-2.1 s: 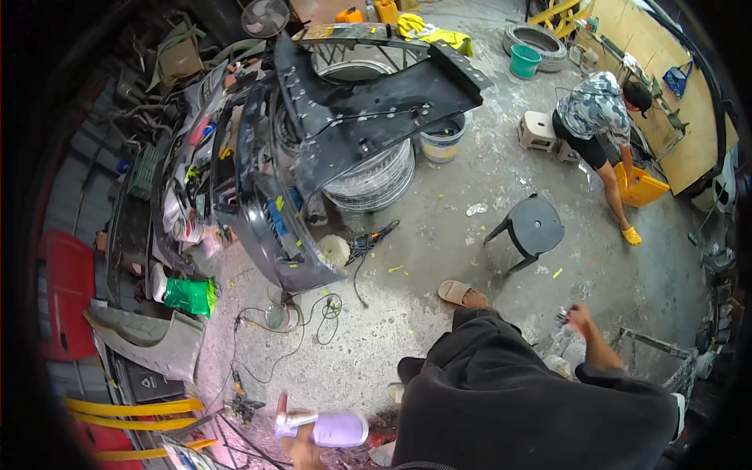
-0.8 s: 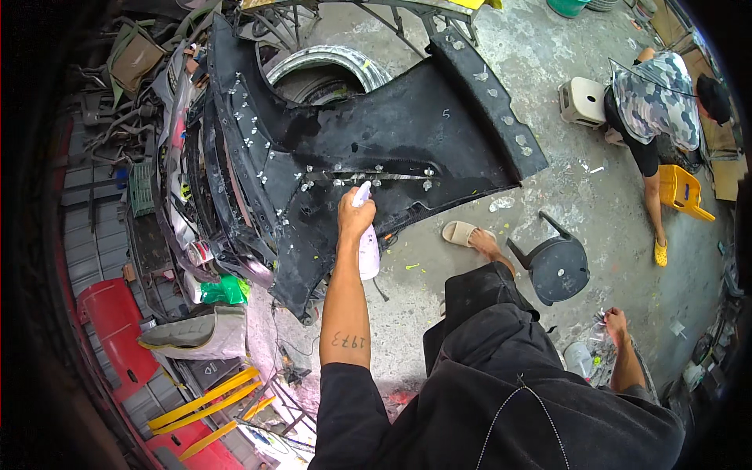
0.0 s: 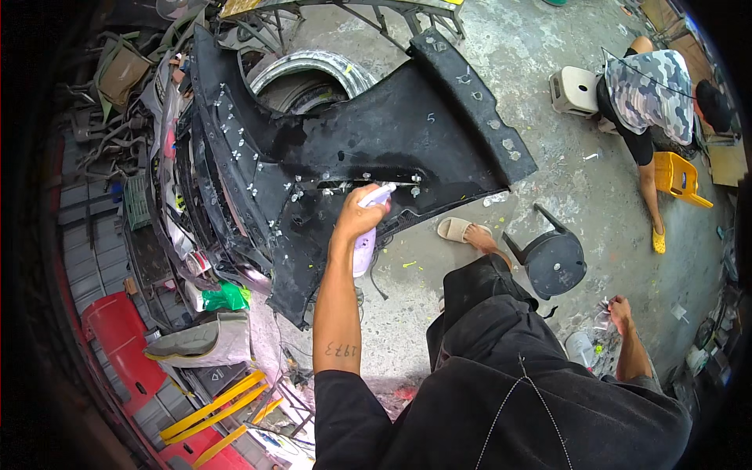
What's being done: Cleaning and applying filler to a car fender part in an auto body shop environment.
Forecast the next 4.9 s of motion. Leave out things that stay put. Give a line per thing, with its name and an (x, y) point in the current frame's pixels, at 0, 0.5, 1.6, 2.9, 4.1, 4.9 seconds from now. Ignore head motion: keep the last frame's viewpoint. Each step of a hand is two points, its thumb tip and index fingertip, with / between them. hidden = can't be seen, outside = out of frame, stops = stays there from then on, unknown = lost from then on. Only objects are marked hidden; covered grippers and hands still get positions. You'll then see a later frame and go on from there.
lilac spray bottle: (364, 241) (320, 255) (387, 260) (371, 242) (354, 437) (437, 469)
small crumpled white rag: (603, 313) (608, 303) (612, 282) (612, 283) hidden hidden
left hand: (378, 209)/(386, 202) (318, 214)/(324, 208) (363, 234)/(355, 227) (343, 202)/(337, 200) (333, 450)/(338, 449) outside
right hand: (610, 304)/(607, 306) (616, 290)/(614, 291) (617, 268)/(615, 270) (618, 271)/(616, 272) (446, 179)/(448, 181) (365, 308)/(368, 304)

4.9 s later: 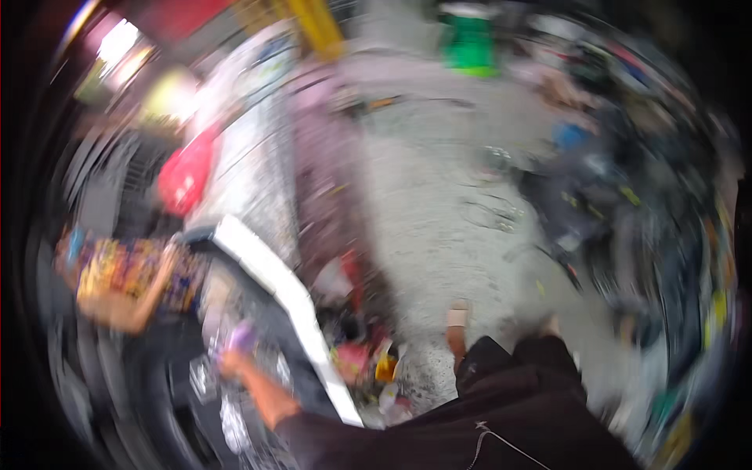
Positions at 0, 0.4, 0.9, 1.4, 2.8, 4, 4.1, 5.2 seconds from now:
small crumpled white rag: hidden (561, 459) (615, 367) (657, 373) hidden hidden hidden hidden
left hand: (240, 351)/(229, 353) (335, 237)/(327, 228) (614, 346)/(617, 334) (657, 362)/(655, 360) (662, 262)/(657, 270) (649, 233)/(641, 229) (647, 236)/(641, 229) (640, 213)/(641, 212)
right hand: (603, 276)/(604, 278) (567, 457)/(567, 458) (615, 378)/(619, 371) (659, 376)/(663, 374) (611, 433)/(610, 434) (615, 454)/(613, 455) (609, 458)/(607, 459) (508, 431)/(505, 430)

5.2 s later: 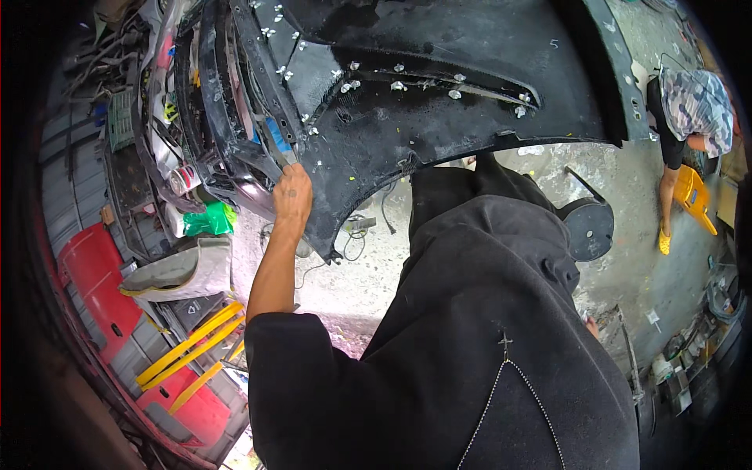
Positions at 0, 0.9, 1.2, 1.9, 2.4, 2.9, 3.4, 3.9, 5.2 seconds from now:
small crumpled white rag: hidden hidden (581, 302) (581, 308) (588, 259) (556, 281) (545, 293) (367, 279) hidden
left hand: (299, 180)/(298, 178) (285, 182)/(275, 196) (288, 190)/(282, 197) (291, 198)/(288, 193) (259, 222)/(253, 224) (304, 224)/(299, 215) (349, 218)/(344, 220) (351, 282)/(350, 272) (298, 251)/(290, 231)
right hand: (567, 292)/(566, 288) (577, 303)/(576, 299) (584, 296)/(583, 293) (586, 303)/(585, 300) (591, 254)/(590, 248) (558, 275)/(558, 270) (547, 290)/(548, 285) (379, 287)/(368, 257) (314, 251)/(316, 247)

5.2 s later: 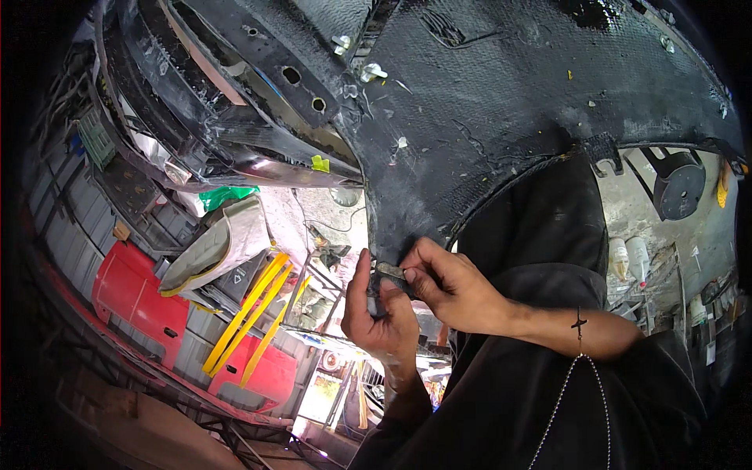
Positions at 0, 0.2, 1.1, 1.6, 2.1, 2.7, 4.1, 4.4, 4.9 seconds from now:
thin metal scraper blade: (392, 271) (391, 271) (383, 269) (388, 236) (368, 255) (374, 255) (401, 266) (390, 264) (403, 241)
left hand: (384, 285)/(358, 251) (385, 285)/(360, 251) (373, 286)/(358, 252) (373, 273)/(356, 245) (371, 259)/(347, 231) (383, 268)/(364, 236) (394, 289)/(364, 228) (398, 287)/(364, 233) (396, 291)/(373, 236)
right hand: (410, 278)/(412, 269) (409, 280)/(408, 271) (390, 277)/(399, 272) (393, 246)/(394, 242) (380, 256)/(385, 252) (377, 250)/(390, 249) (406, 277)/(394, 256) (398, 276)/(387, 262) (393, 270)/(394, 236)

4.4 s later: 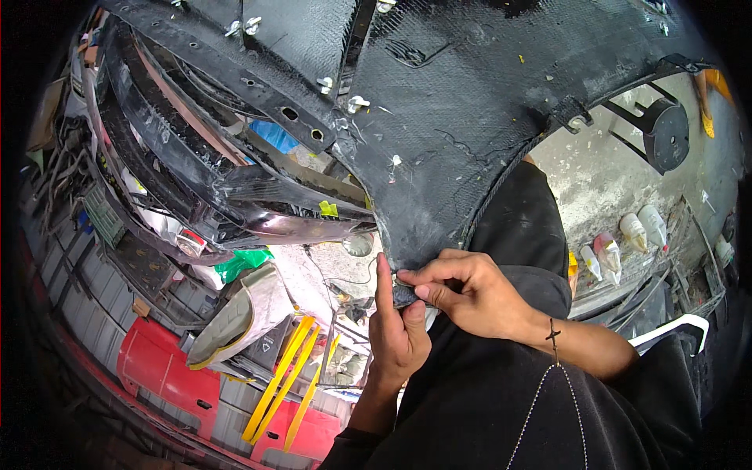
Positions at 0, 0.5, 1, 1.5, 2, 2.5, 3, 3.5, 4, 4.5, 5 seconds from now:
small crumpled white rag: hidden (432, 321) (406, 320) (381, 319) (376, 317) (369, 319) (340, 239) (355, 255) (356, 255) (345, 255) (333, 255)
thin metal scraper blade: (408, 281) (416, 255) (409, 256) (377, 256) (365, 256) (385, 274) (577, 249) (519, 227) (399, 190) (398, 187) (404, 179)
left hand: (420, 301)/(377, 258) (419, 306)/(388, 261) (422, 299)/(403, 262) (410, 299)/(369, 258) (405, 299)/(366, 260) (399, 309)/(361, 259) (360, 216)/(349, 210) (386, 251)/(339, 204) (384, 255)/(340, 203) (342, 189)/(343, 170) (323, 221)/(328, 202)
right hand: (418, 291)/(405, 280) (412, 285)/(405, 252) (399, 281)/(414, 276) (393, 275)/(403, 265) (386, 278)/(389, 261) (414, 289)/(417, 269) (581, 240)/(581, 247) (396, 213)/(383, 198) (396, 222)/(386, 218) (410, 195)/(411, 182) (419, 188)/(420, 176)

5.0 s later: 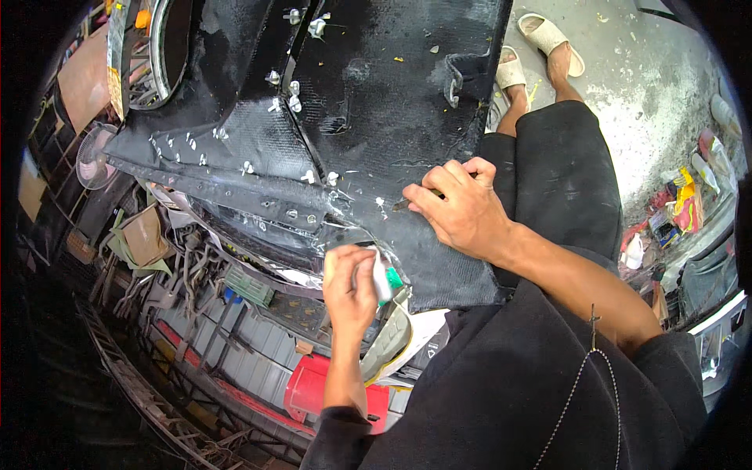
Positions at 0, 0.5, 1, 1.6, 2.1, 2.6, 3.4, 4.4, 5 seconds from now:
small crumpled white rag: (381, 280) (387, 276) (396, 280) (397, 280) (396, 282) (394, 277) (394, 242) (437, 251) (440, 253)
thin metal scraper blade: (402, 206) (395, 209) (383, 210) (391, 219) (372, 215) (381, 236) (394, 207) hidden hidden
left hand: (366, 257)/(362, 243) (406, 253)/(378, 234) (409, 258)/(382, 239) (411, 259)/(384, 238) (411, 260)/(385, 240) (409, 256)/(388, 240) (389, 214)/(403, 223) (402, 228)/(400, 199) (404, 229)/(403, 201)
right hand: (421, 206)/(414, 198) (402, 224)/(390, 231) (399, 228)/(382, 229) (402, 234)/(386, 229) (383, 226)/(373, 219) (397, 233)/(392, 225) (408, 217)/(402, 203) (438, 239)/(419, 219) (431, 231)/(411, 210)

